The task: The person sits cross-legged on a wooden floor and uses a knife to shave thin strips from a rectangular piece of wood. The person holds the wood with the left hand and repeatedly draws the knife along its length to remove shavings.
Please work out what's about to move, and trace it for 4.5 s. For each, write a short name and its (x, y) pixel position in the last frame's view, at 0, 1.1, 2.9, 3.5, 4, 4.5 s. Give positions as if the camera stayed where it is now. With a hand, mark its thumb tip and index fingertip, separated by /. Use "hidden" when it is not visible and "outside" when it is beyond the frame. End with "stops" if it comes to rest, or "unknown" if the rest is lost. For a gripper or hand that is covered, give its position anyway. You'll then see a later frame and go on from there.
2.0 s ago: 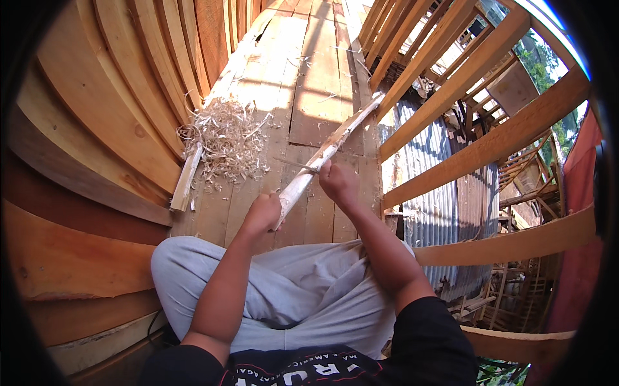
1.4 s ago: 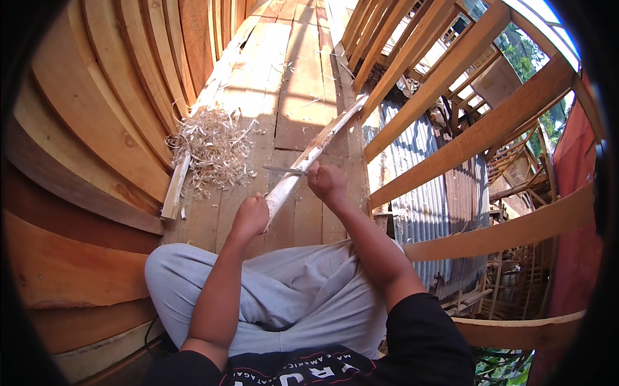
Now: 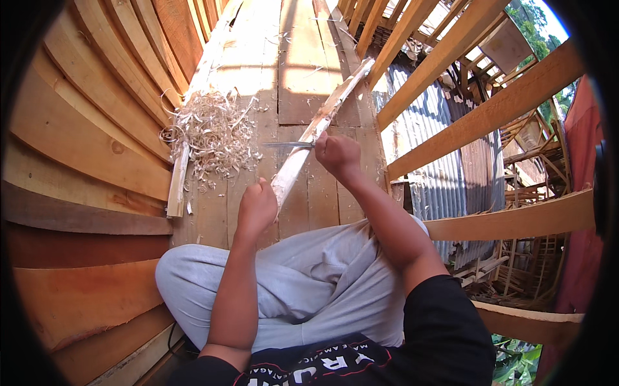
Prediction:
knife with a dark handle: (305, 145) (308, 144) (310, 142) (313, 137) (313, 138) (315, 133)
right hand: (318, 137)/(325, 155) (322, 134)/(327, 154) (323, 137)/(327, 154) (330, 127)/(335, 146) (330, 128)/(334, 146) (332, 125)/(336, 141)

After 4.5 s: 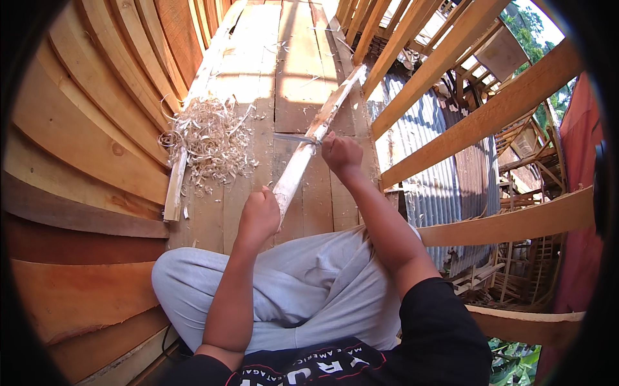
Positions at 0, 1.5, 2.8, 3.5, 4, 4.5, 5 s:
knife with a dark handle: (311, 141) (302, 144) (325, 117) (318, 126) (308, 114) (328, 119) (350, 167)
left hand: (264, 185)/(272, 211) (251, 188)/(260, 214) (253, 189)/(259, 213) (252, 190)/(258, 216) (258, 190)/(263, 213) (253, 188)/(262, 206) (257, 184)/(268, 199)
right hand: (328, 134)/(332, 150) (310, 154)/(318, 157) (334, 128)/(333, 129) (325, 128)/(327, 151) (326, 114)/(326, 130) (336, 130)/(334, 137) (347, 174)/(349, 175)

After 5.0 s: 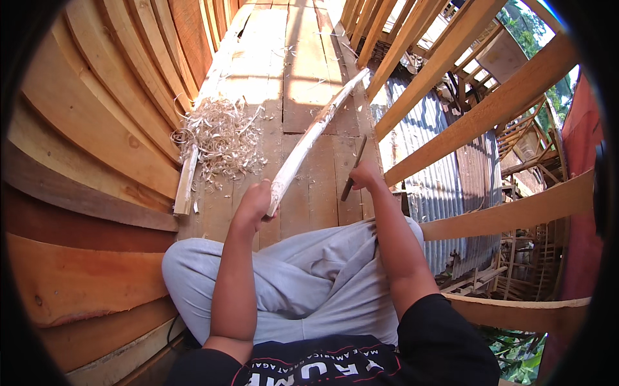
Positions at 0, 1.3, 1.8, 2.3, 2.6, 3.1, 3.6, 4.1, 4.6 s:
long pale piece of wood: (312, 133) (307, 134) (309, 135) (309, 137) (309, 136) (307, 136) (320, 142) (332, 143) (320, 141)
knife with a dark handle: (355, 166) hidden (302, 194) (299, 185) (296, 179) (293, 170) (316, 174) (324, 169) (308, 170)
left hand: (267, 179)/(277, 194) (267, 178)/(278, 194) (269, 177)/(279, 194) (268, 178)/(279, 194) (268, 177)/(279, 194) (270, 179)/(282, 195) (285, 183)/(286, 196) unknown
right hand: (353, 173)/(355, 174) (283, 183)/(286, 179) (305, 183)/(310, 182) (303, 198)/(312, 198) (288, 200)/(292, 199) (291, 181)/(290, 177) (312, 151)/(306, 156) (305, 169)/(308, 173) (286, 172)/(289, 177)

